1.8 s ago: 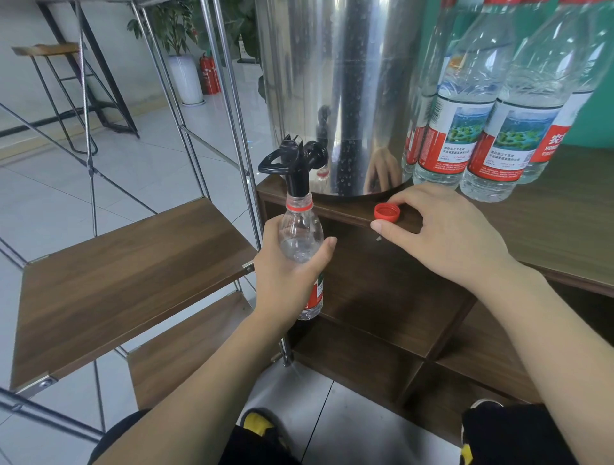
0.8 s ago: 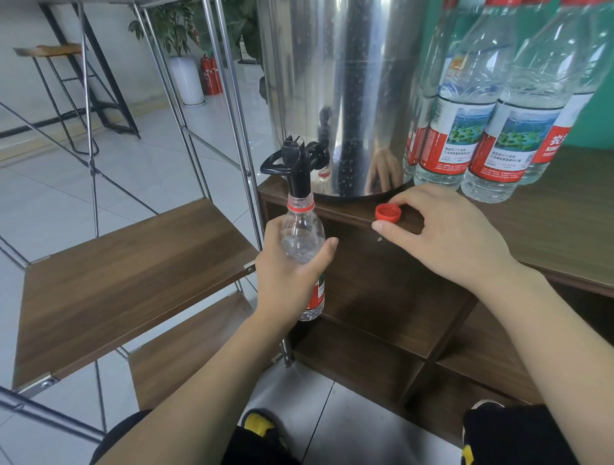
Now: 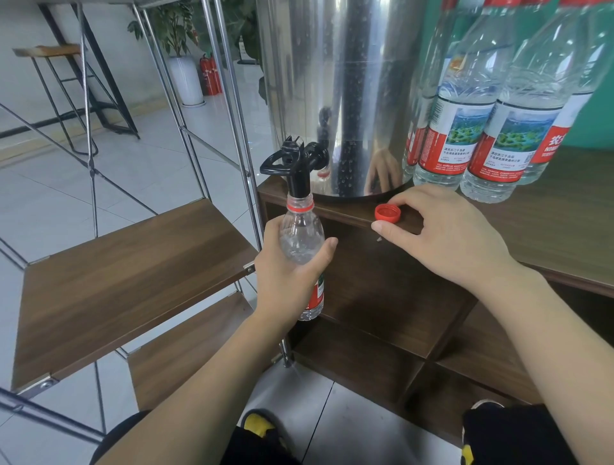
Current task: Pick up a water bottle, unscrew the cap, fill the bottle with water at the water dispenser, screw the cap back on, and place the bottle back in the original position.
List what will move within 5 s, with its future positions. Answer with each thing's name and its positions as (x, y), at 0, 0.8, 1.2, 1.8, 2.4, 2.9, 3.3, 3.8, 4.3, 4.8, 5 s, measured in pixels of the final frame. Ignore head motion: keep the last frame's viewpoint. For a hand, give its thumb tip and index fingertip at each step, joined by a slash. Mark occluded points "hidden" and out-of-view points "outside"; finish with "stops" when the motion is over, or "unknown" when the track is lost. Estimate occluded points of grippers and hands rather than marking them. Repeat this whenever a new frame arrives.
right hand: (378, 220)/(387, 205) (378, 220)/(388, 206) (378, 221)/(387, 205) (379, 220)/(387, 205) (379, 220)/(387, 206) (379, 220)/(387, 204) (378, 220)/(388, 205) (377, 221)/(388, 202) (378, 219)/(389, 200) (368, 195)/(378, 178) (342, 174)/(357, 160)

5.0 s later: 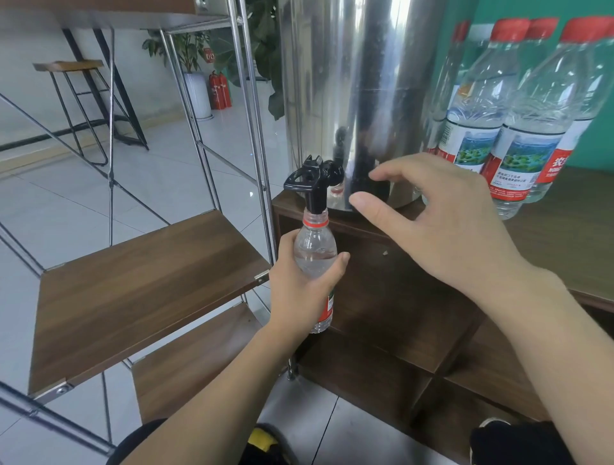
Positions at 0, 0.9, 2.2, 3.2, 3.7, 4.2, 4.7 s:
clear water bottle with red and white label: (317, 270) (317, 272) (318, 270) (330, 302) (350, 329) (356, 338) (358, 343)
red bottle cap: (397, 228) (397, 228) (397, 228) (357, 238) (384, 263) (390, 273) (398, 280)
black dispenser tap lever: (299, 178) (301, 179) (312, 140) stops
left hand: (347, 255)/(311, 230) (346, 258)/(313, 232) (348, 257)/(312, 232) (369, 292)/(335, 257) (396, 323)/(366, 281) (400, 334)/(376, 288) (402, 340)/(382, 298)
right hand: (361, 192)/(373, 179) (302, 187)/(310, 180) (378, 175)/(375, 168) (357, 258)/(358, 219) (381, 277)/(368, 255) (387, 284)/(380, 264) (401, 291)/(392, 275)

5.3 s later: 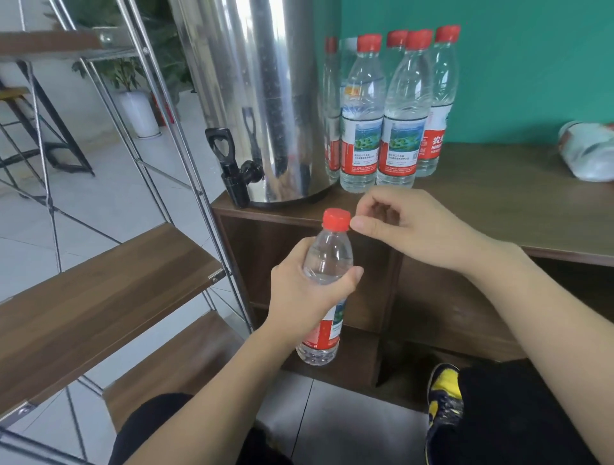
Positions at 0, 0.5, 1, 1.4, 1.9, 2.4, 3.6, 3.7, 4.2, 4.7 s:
clear water bottle with red and white label: (325, 290) (403, 158) (478, 134) (471, 137) (460, 129) (447, 122) stops
red bottle cap: (336, 220) (402, 60) (498, 42) (495, 43) (484, 41) (469, 38) stops
clear bottle with orange and white label: (587, 151) (587, 151) (587, 151) (587, 151) (587, 151) (587, 151) (556, 174) (546, 181) (538, 191) (527, 182)
translucent white bottle cap: hidden hidden (594, 118) (594, 118) (594, 118) (594, 118) (585, 141) (577, 145) (561, 150) (562, 157)
left hand: (359, 269)/(334, 244) (450, 123)/(407, 108) (535, 102)/(495, 86) (443, 189)/(423, 176) (405, 206)/(389, 211) (413, 206)/(399, 200) (428, 207)/(409, 195) (429, 206)/(408, 194) (483, 178)/(473, 160) (535, 203)/(529, 170)
right hand: (352, 223)/(362, 227) (460, 213)/(455, 214) (497, 213)/(487, 200) (481, 210)/(485, 193) (436, 191)/(448, 187) (436, 181)/(451, 186) (515, 189)/(510, 195) (510, 199)/(501, 204) (584, 209)/(585, 191) (572, 213)/(580, 203)

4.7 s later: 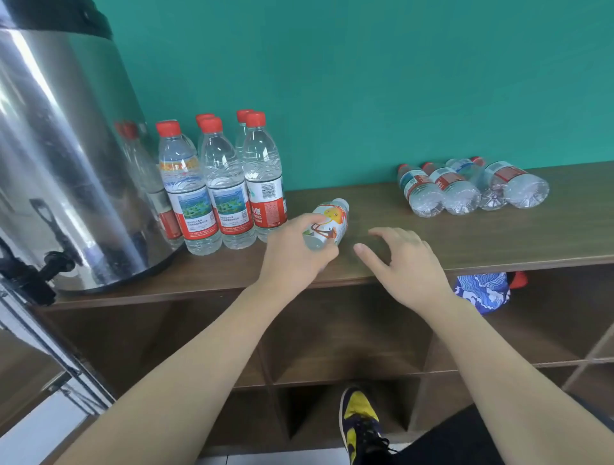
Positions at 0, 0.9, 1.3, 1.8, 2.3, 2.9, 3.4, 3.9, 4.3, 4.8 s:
black dispenser tap lever: (6, 253) (6, 253) (6, 253) (6, 253) (6, 253) (6, 253) (6, 253) outside outside outside
clear bottle with orange and white label: (324, 226) (137, 326) (106, 341) (100, 372) (106, 371) (115, 359) (92, 361) (61, 352) (56, 343) (71, 342)
translucent white bottle cap: (341, 204) (172, 276) (135, 293) (127, 319) (137, 326) (164, 281) (156, 283) stops
left hand: (333, 242)/(326, 216) (169, 339)/(136, 284) (138, 349)/(117, 305) (133, 374)/(128, 329) (139, 375)/(131, 329) (141, 349)/(112, 317) (119, 335)/(68, 330) (93, 322)/(37, 316) (87, 315)/(35, 305) (104, 316)/(54, 303)
right hand: (361, 245)/(372, 234) (147, 277)/(177, 287) (112, 291)/(141, 299) (117, 321)/(128, 313) (145, 334)/(127, 317) (157, 293)/(169, 270) (148, 293)/(163, 260) outside/(2, 239) outside outside

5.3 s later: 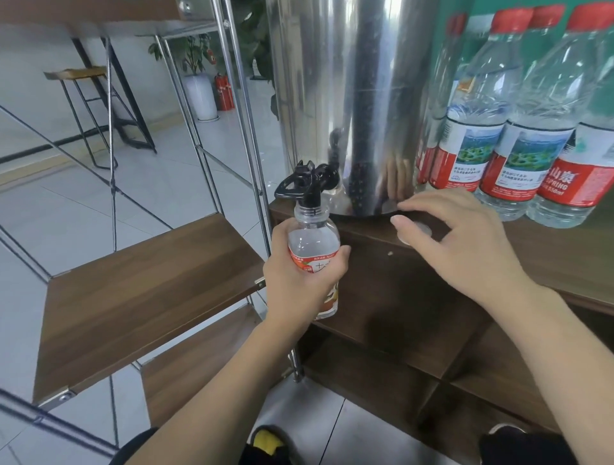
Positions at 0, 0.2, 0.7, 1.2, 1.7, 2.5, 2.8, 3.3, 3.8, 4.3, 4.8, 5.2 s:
right hand: (399, 218)/(399, 209) (392, 230)/(401, 217) (390, 236)/(408, 228) (390, 236)/(407, 228) (391, 236)/(405, 228) (388, 236)/(404, 226) (383, 235)/(403, 230) (383, 229)/(404, 226) (383, 232)/(405, 226) (386, 232)/(403, 224) (385, 233)/(404, 223) (395, 235)/(409, 212)

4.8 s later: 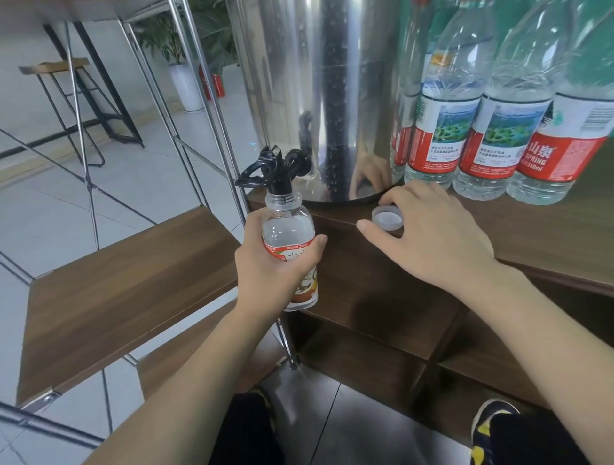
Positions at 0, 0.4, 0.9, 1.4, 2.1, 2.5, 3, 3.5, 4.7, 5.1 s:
right hand: (362, 218)/(383, 207) (372, 220)/(388, 196) stops

